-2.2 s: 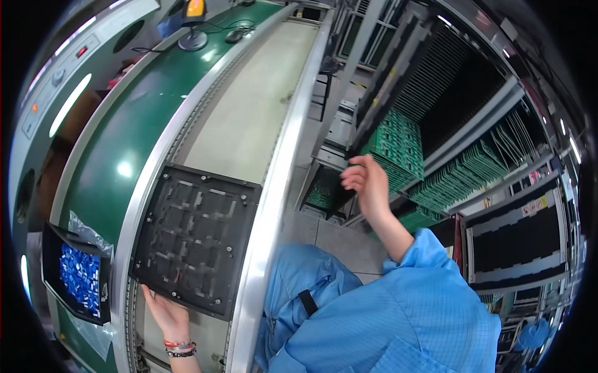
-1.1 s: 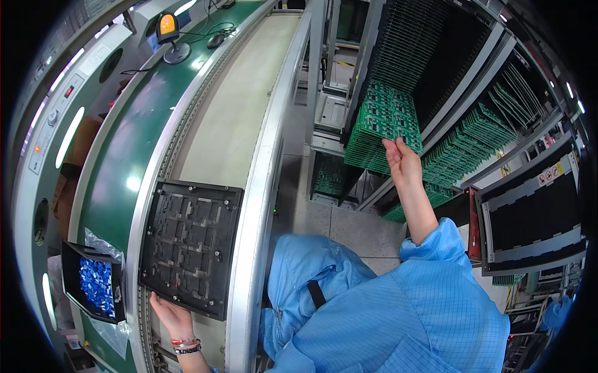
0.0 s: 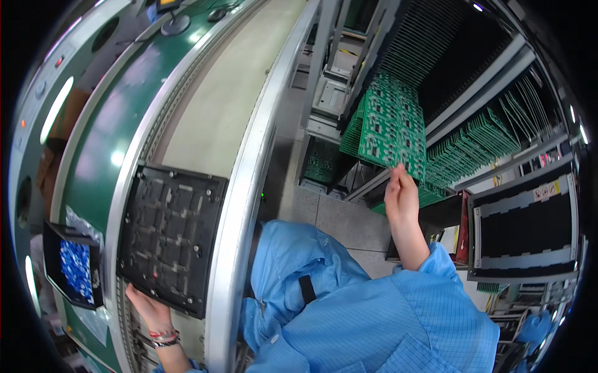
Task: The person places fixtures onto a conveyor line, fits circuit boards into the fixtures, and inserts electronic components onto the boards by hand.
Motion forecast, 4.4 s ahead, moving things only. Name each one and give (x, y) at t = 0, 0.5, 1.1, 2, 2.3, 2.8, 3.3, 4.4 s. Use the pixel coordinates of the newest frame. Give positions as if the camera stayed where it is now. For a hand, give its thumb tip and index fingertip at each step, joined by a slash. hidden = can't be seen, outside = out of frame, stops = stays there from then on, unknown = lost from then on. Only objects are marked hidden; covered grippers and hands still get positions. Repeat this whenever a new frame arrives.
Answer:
green circuit board panel: (394, 129) (296, 154) (158, 288) (145, 258) (147, 259) (143, 265) (138, 264) (142, 271)
left hand: (131, 281)/(136, 264) (133, 292)/(109, 264) (154, 332)/(151, 298) (187, 311)/(161, 293) (201, 316)/(170, 297) (194, 321)/(184, 309) (186, 320)/(181, 315) (138, 286)/(130, 284)
right hand: (400, 167)/(396, 166) (342, 221)/(338, 222) (188, 141)/(172, 152) (179, 193)/(167, 173) (183, 199)/(168, 177) (209, 269)/(193, 261) (193, 225)/(177, 217) (133, 230)/(125, 227)

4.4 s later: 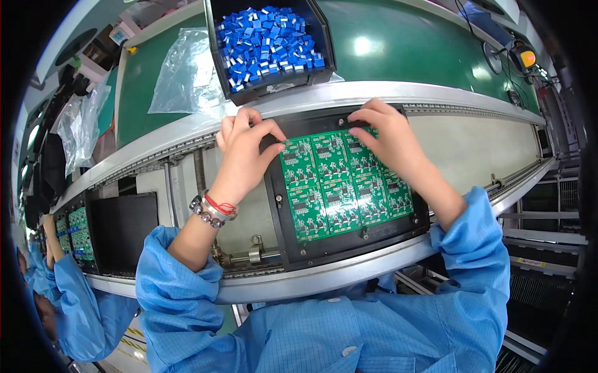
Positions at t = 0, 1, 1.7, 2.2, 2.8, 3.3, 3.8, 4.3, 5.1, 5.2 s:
small blue component: hidden hidden hidden (236, 86) (290, 185) (288, 180) (286, 175) (279, 176) (268, 178) (268, 178)
small blue component: hidden hidden hidden (310, 37) (336, 164) (334, 165) (329, 166) (305, 169) stops
left hand: (279, 150)/(279, 141) (278, 213)/(263, 160) (239, 78)/(242, 76) (262, 73)/(274, 70) (294, 189)/(300, 182) (289, 186)/(295, 177) (281, 181)/(294, 158) (281, 179)/(301, 157) (234, 88)/(259, 72) (244, 89)/(248, 86)
right hand: (357, 131)/(356, 119) (386, 84)/(386, 77) (301, 69)/(289, 67) (308, 42)/(307, 38) (343, 169)/(335, 162) (342, 168)/(337, 160) (331, 173)/(327, 167) (330, 118)/(317, 96) (283, 73)/(282, 70) (283, 75)/(280, 68)

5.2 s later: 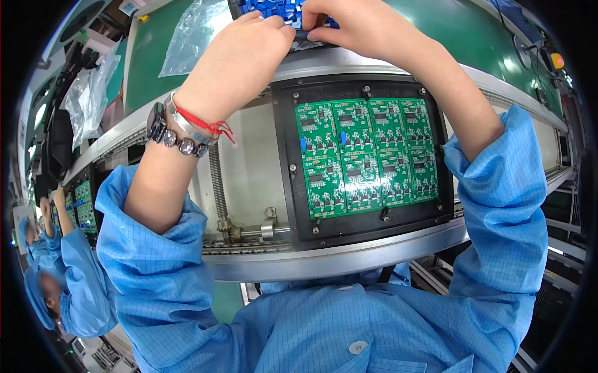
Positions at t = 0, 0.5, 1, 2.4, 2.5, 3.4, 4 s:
small blue component: hidden (348, 172) (348, 200) (318, 207) stops
small blue component: hidden hidden hidden (291, 208) (293, 206) (284, 212) (273, 216)
small blue component: hidden hidden hidden hidden hidden (358, 101) (349, 141)
left hand: (275, 46)/(279, 44) (271, 42)/(288, 36) (298, 11)/(312, 8) (286, 220)/(306, 207) (289, 220)/(306, 202) (273, 217)/(291, 201) (307, 25)/(295, 16)
right hand: (320, 35)/(317, 29) (367, 183)/(356, 179) (360, 204)/(348, 193) (302, 28)/(304, 23) (310, 18)/(312, 14) (364, 92)/(362, 87) (359, 145)/(345, 129)

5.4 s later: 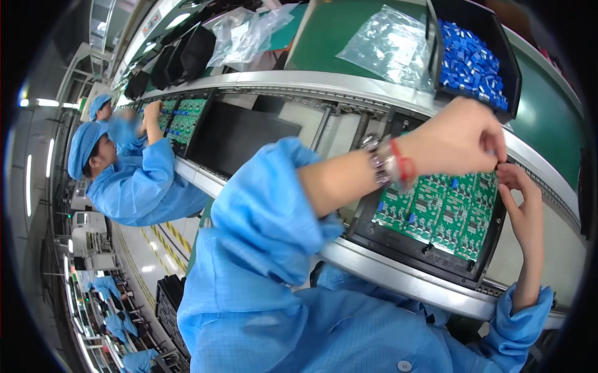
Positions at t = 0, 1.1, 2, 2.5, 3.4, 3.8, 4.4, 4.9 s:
black fixture tray: (437, 200) (477, 213) (479, 216) (448, 217) (470, 266) stops
green circuit board panel: (437, 203) (478, 212) (480, 214) (448, 214) (469, 261) stops
black fixture tray: hidden hidden hidden hidden outside outside (563, 292) (551, 277)
small blue component: hidden (445, 234) (448, 244) (450, 250) hidden hidden hidden hidden
left hand: (489, 162)/(492, 159) (421, 234)/(433, 228) (415, 231)/(441, 223) (313, 259)/(306, 215) outside outside unknown
right hand: (503, 187)/(502, 168) (498, 192)/(497, 174) (505, 186)/(508, 173) (494, 186)/(497, 167) (531, 203)/(509, 178) (554, 220)/(543, 185) unknown

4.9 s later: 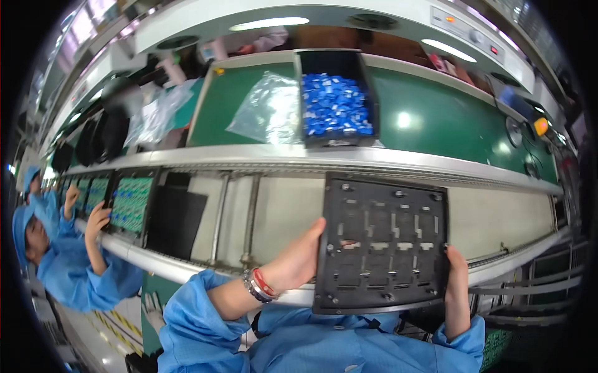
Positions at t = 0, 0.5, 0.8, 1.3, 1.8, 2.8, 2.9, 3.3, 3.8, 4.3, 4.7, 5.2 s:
black fixture tray: (385, 242) (374, 237) (373, 233) (385, 214) (382, 210) (374, 206) (374, 206) (372, 210) (389, 230) stops
green circuit board panel: hidden hidden hidden (492, 365) (493, 363) (490, 364) (490, 364) (478, 370) (487, 336) (440, 226) (411, 254) (404, 228)
left hand: (323, 218)/(348, 228) (318, 207)/(336, 214) (325, 204)/(342, 210) (339, 196)/(355, 200) (336, 196)/(350, 202) (335, 193)/(348, 195) (335, 193)/(347, 194) (336, 193)/(348, 196) (375, 250)/(404, 211) (366, 239)/(389, 217) (349, 222)/(360, 202) (342, 223)/(355, 212)
right hand: (449, 248)/(439, 247) (435, 230)/(424, 232) (447, 228)/(448, 221) outside/(469, 369) outside/(469, 371) outside outside outside (419, 367)/(443, 365) (474, 255)/(473, 231) (453, 251)/(459, 222) (442, 237)/(455, 213)

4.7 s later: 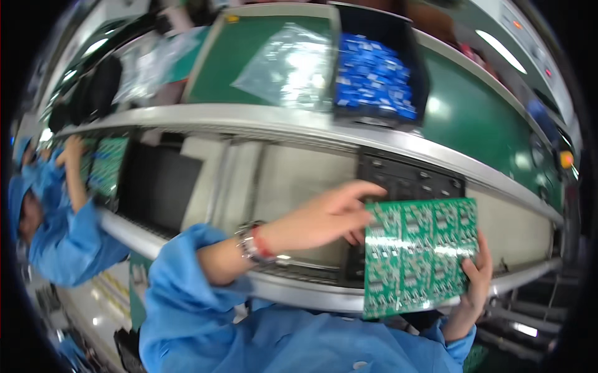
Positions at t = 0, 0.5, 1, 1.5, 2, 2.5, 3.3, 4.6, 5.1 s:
green circuit board panel: (422, 256) (420, 224) (411, 226) stops
left hand: (368, 220)/(380, 195) (360, 221)/(376, 208) (353, 280)/(374, 246) (346, 271)/(362, 258) (347, 260)/(352, 260) (359, 174)/(368, 153) (360, 179)/(370, 170) (348, 176)/(349, 167) (337, 231)/(340, 175)
right hand: (464, 261)/(472, 227) (453, 241)/(469, 216) (464, 232)/(468, 220) (401, 274)/(413, 273) (415, 269)/(424, 271) (439, 277)/(447, 274) (441, 275)/(446, 277) (403, 179)/(410, 179) (448, 186)/(450, 185)

